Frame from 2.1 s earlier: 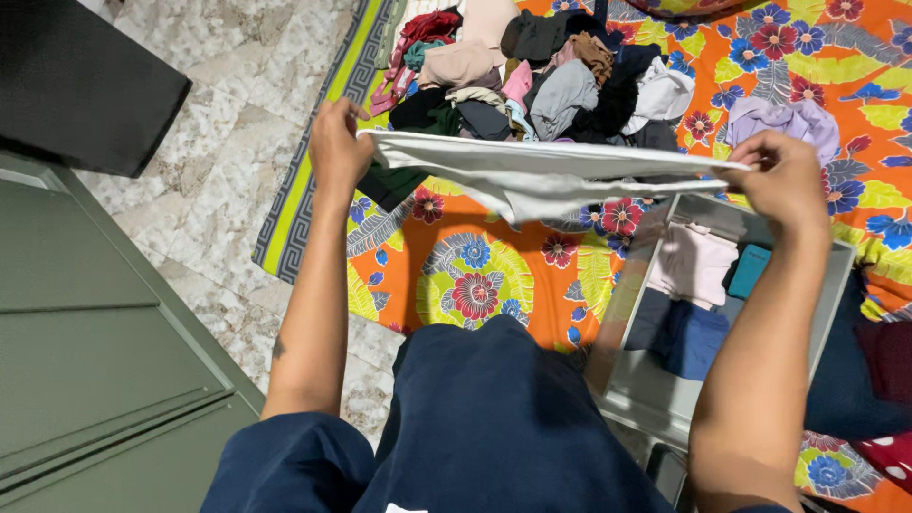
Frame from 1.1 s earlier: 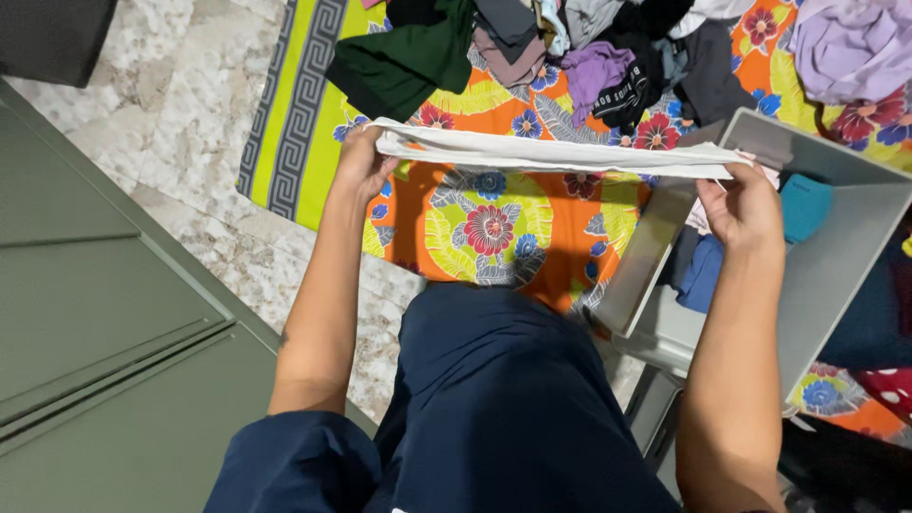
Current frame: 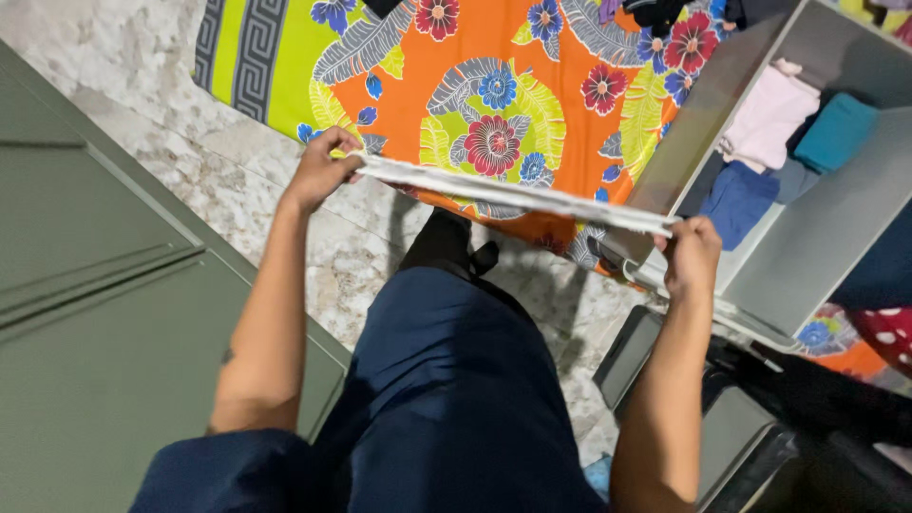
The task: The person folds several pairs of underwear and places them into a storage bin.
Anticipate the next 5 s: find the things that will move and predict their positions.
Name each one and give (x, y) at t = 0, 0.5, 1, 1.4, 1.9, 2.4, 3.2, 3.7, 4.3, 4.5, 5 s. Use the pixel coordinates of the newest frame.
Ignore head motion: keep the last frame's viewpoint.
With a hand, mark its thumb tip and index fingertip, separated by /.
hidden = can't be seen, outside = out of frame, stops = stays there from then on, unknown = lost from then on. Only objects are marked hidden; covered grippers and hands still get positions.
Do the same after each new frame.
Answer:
white underwear: (510, 197) (500, 147) (509, 125) (512, 108) (512, 114) (512, 117) (508, 94) (516, 103) (519, 95) (544, 106) (557, 121)
left hand: (363, 157)/(359, 145) (378, 80)/(387, 84) (420, 31)/(414, 37) (471, 168)/(476, 142) (466, 170)/(477, 157) (463, 172)/(467, 166) (447, 51)/(425, 36) (445, 58)/(431, 55) (477, 78)/(476, 72) (532, 93)/(529, 81) (539, 119)/(548, 99)
right hand: (675, 221)/(683, 225) (638, 146)/(645, 142) (631, 119)/(636, 117) (519, 179)/(523, 167) (511, 185)/(509, 174) (511, 194)/(508, 184) (521, 104)/(522, 92) (476, 103)/(480, 77) (525, 98)/(525, 80) (594, 117)/(597, 109) (608, 129)/(620, 125)

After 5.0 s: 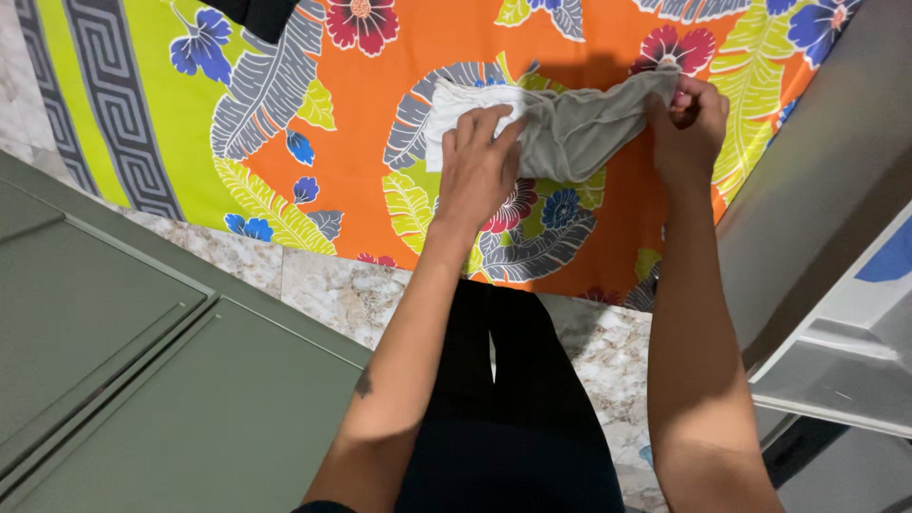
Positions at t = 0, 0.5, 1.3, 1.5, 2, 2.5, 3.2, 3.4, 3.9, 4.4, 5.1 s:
white underwear: (556, 131) (528, 140) (459, 135) (473, 130) (726, 257) outside outside outside outside outside outside
left hand: (516, 152)/(525, 116) (475, 156)/(477, 136) (466, 161)/(426, 150) (459, 157)/(443, 150) (666, 235)/(662, 187) outside (890, 239)/outside (850, 228)/(888, 189) (858, 234)/(899, 192) outside outside
right hand: (655, 107)/(677, 96) (600, 140)/(625, 130) (454, 126)/(455, 74) (466, 120)/(476, 89) (748, 252)/(800, 208) outside outside outside outside outside outside

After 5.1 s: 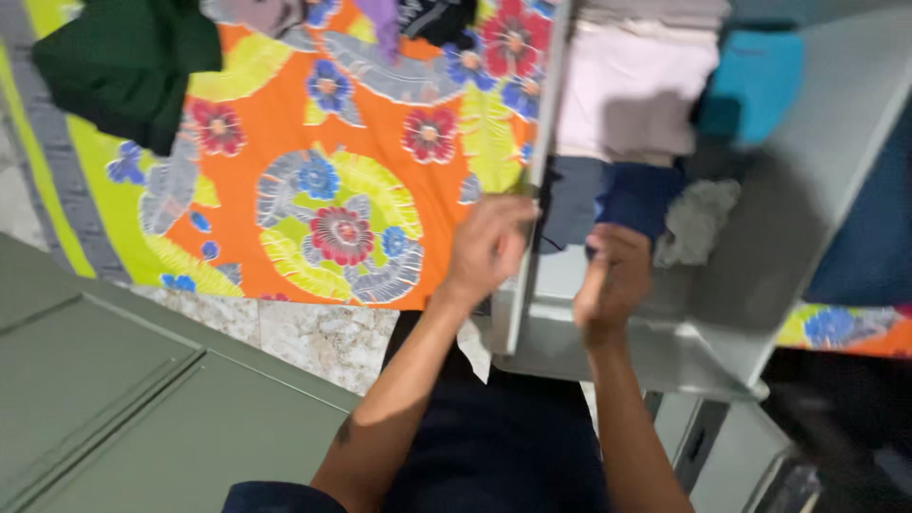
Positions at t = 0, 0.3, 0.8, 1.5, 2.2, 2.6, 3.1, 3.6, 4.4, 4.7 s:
dark gray underwear: hidden hidden outside outside (381, 78) (389, 42) stops
dusty pink underwear: (259, 14) (259, 14) (259, 14) (259, 14) (259, 14) (259, 14) (251, 69) (278, 127) (232, 39) (206, 137)
mauve underwear: hidden hidden hidden hidden hidden hidden hidden hidden (287, 85) (282, 188)
cream underwear: hidden hidden hidden outside outside outside outside outside (297, 155) (321, 262)
left hand: (513, 220)/(529, 206) (342, 135)/(290, 102) (342, 150)/(286, 110) (338, 144)/(291, 113) (338, 151)/(283, 113) (335, 150)/(278, 110) (335, 151)/(284, 111) (214, 105)/(217, 95) (295, 120)/(289, 101) (215, 146)/(215, 128)
right hand: (603, 247)/(594, 237) (416, 179)/(406, 177) (268, 49)/(267, 43) outside (418, 56)/(406, 55) (272, 23)/outside (264, 125)/(255, 115) outside (257, 71)/(255, 55) (282, 231)/(281, 227)

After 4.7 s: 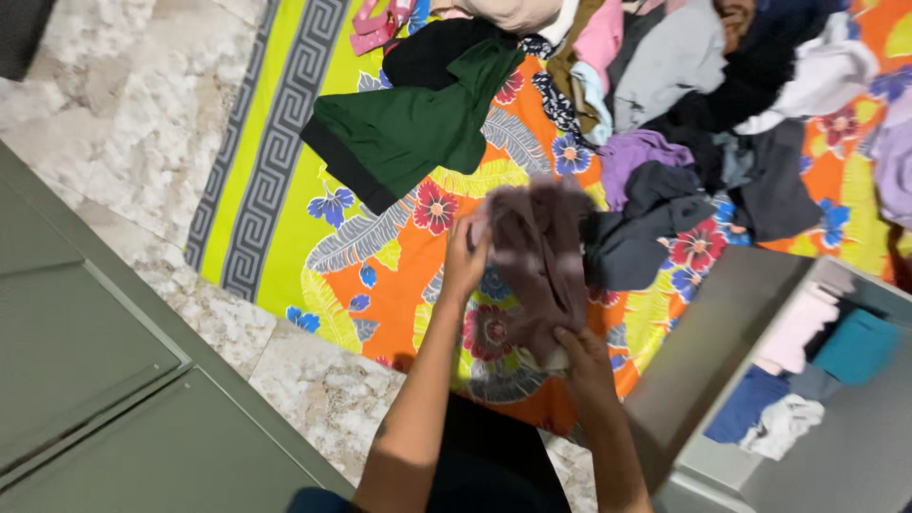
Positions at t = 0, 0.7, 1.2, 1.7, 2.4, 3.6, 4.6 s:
dark gray underwear: (641, 225) (641, 225) (641, 225) (641, 225) (767, 230) (797, 339) (797, 339)
dusty pink underwear: (542, 249) (519, 273) (519, 273) (541, 221) (533, 196) stops
mauve underwear: (542, 292) (514, 430) (469, 321) (476, 248) (484, 196) stops
cream underwear: (556, 362) (569, 433) (586, 380) (570, 338) (640, 270) (647, 433) (652, 391)
left hand: (494, 237)/(490, 221) (481, 352)/(487, 354) (467, 342)/(468, 284) (491, 232)/(514, 210) (506, 269)/(501, 233) (541, 454)/(521, 404) (492, 347)/(502, 325)
right hand: (562, 335)/(550, 329) (602, 479)/(598, 442) (621, 396)/(628, 379) (554, 348)/(592, 335) (726, 243)/(799, 235) outside (838, 505)/(848, 512)

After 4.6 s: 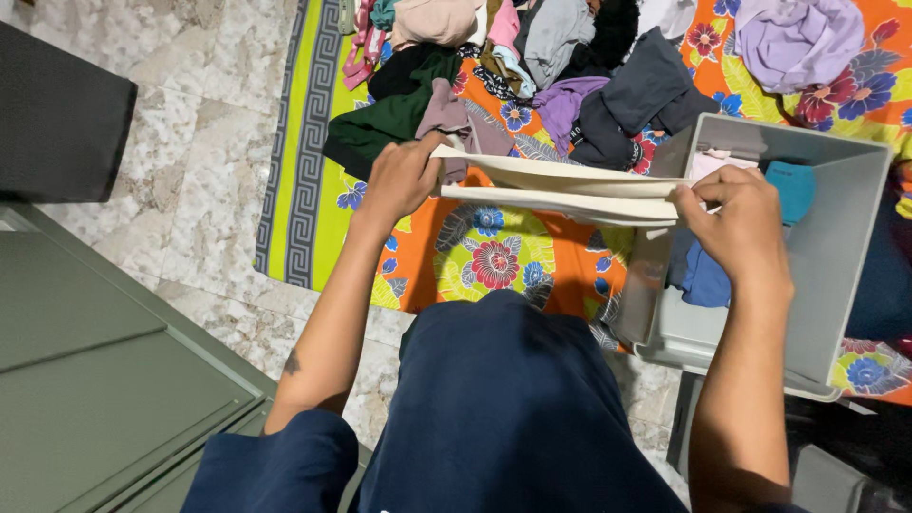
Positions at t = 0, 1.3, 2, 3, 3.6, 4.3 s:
cream underwear: (563, 190) (546, 206) (519, 265) (489, 267) (508, 275) (518, 251)
left hand: (434, 156)/(439, 145) (418, 194)/(420, 181) (396, 214)/(398, 192) (383, 292)/(382, 281) (434, 229)/(425, 225) (453, 187)/(438, 184)
right hand: (679, 192)/(693, 201) (682, 216)/(692, 216) (655, 255)/(648, 237) (600, 309)/(600, 305) (607, 262)/(610, 263) (608, 219)/(618, 221)

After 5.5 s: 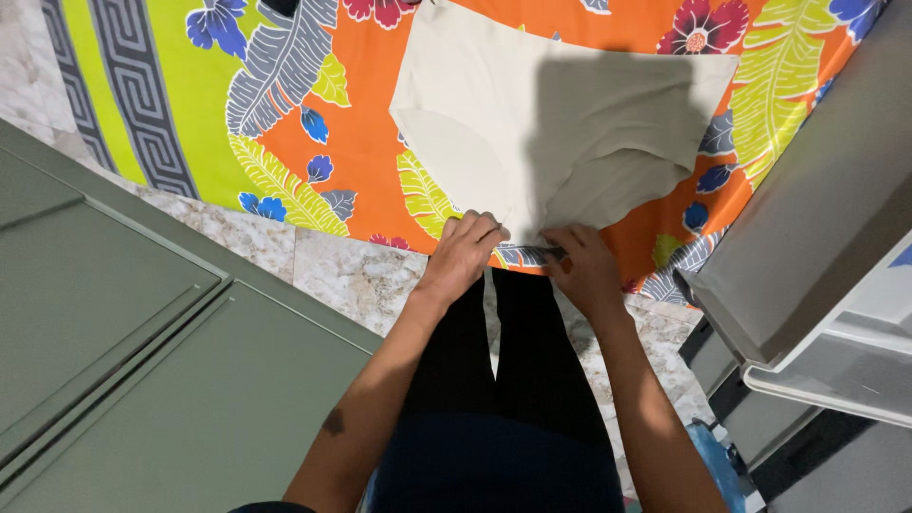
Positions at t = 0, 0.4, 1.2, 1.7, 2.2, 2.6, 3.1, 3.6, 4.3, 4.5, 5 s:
cream underwear: (549, 128) (549, 128) (553, 129) (551, 118) (559, 111) (548, 104) (586, 110) (605, 114) stops
left hand: (485, 249)/(505, 236) (488, 244)/(505, 225) (478, 245)/(506, 230) (507, 218)/(508, 205) (533, 83)/(526, 69) (425, 69)/(378, 45) (482, 104)/(475, 66) (586, 150)/(586, 93) (658, 209)/(679, 170) (671, 205)/(701, 167) (694, 198)/(696, 171)
right hand: (549, 258)/(546, 236) (552, 252)/(537, 231) (549, 251)/(539, 233) (566, 217)/(569, 201) (598, 95)/(609, 96) (554, 101)/(566, 64) (516, 94)/(521, 49) (579, 54)/(570, 47) (708, 85)/(740, 77) (710, 84)/(733, 87) (732, 67)/(737, 62)

